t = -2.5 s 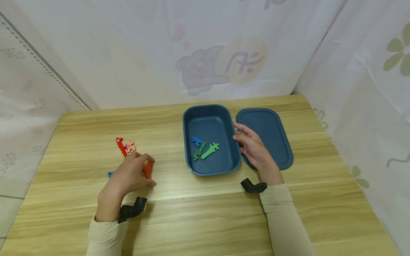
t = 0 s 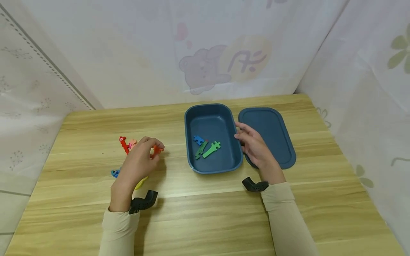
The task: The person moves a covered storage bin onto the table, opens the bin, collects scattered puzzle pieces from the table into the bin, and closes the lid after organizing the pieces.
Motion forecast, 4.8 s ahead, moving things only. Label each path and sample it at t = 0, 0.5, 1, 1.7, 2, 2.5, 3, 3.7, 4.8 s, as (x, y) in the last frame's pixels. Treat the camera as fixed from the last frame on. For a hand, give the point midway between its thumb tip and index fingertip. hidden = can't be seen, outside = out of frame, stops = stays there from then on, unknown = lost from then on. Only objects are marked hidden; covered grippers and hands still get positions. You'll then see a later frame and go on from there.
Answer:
orange puzzle piece: (157, 150) (164, 146) (170, 138) (178, 134) (181, 135) (184, 135) (186, 135) (187, 136) (198, 139)
left hand: (167, 154) (173, 148) (178, 140) (188, 136) (191, 137) (194, 137) (195, 138) (198, 139) (208, 140)

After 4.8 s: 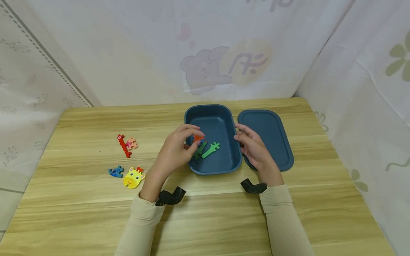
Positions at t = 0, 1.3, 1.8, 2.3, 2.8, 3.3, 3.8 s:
orange puzzle piece: (198, 139) (207, 145) (211, 161) stops
left hand: (209, 141) (218, 147) (218, 145) (217, 143) (214, 142) (210, 143) (200, 142)

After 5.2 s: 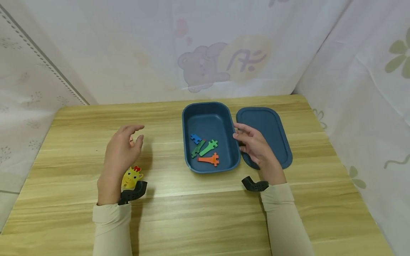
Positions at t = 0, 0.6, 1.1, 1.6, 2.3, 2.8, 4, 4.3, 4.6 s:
left hand: (150, 132) (137, 133) (136, 135) (138, 139) (142, 142) (142, 142) (138, 135) (139, 134) (146, 132)

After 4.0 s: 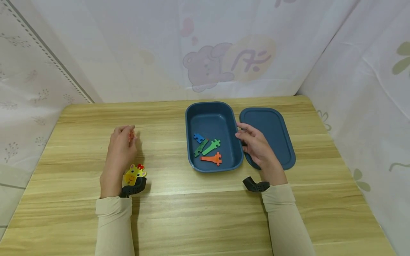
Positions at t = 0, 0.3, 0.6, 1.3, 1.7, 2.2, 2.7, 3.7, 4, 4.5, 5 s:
pink puzzle piece: (132, 135) (132, 134) (139, 133) (146, 131) (147, 130) (150, 129) (153, 130) (166, 129) (170, 130) (179, 130) (187, 130)
left hand: (142, 133) (142, 132) (150, 131) (156, 130) (157, 130) (161, 128) (164, 129) (178, 129) (182, 129) (190, 129) (199, 130)

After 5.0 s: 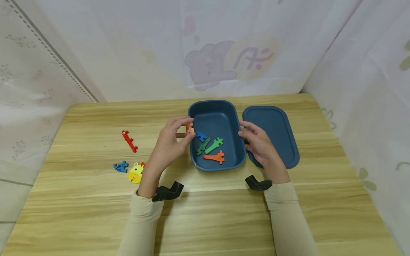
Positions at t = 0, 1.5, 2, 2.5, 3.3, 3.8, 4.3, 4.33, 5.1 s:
pink puzzle piece: (190, 129) (203, 137) (206, 140) (208, 141) (213, 149) stops
left hand: (201, 128) (215, 136) (219, 137) (222, 139) (217, 136) (208, 132) (201, 130) (201, 130) (188, 127)

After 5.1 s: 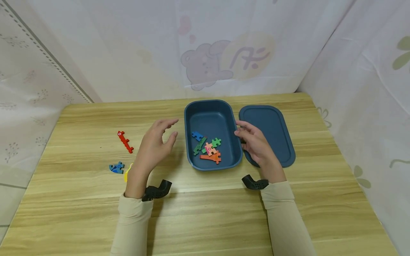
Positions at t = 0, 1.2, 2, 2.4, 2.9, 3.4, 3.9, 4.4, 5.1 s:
left hand: (185, 127) (166, 126) (150, 128) (149, 129) (143, 130) (141, 134) (141, 136) (134, 136) (132, 140)

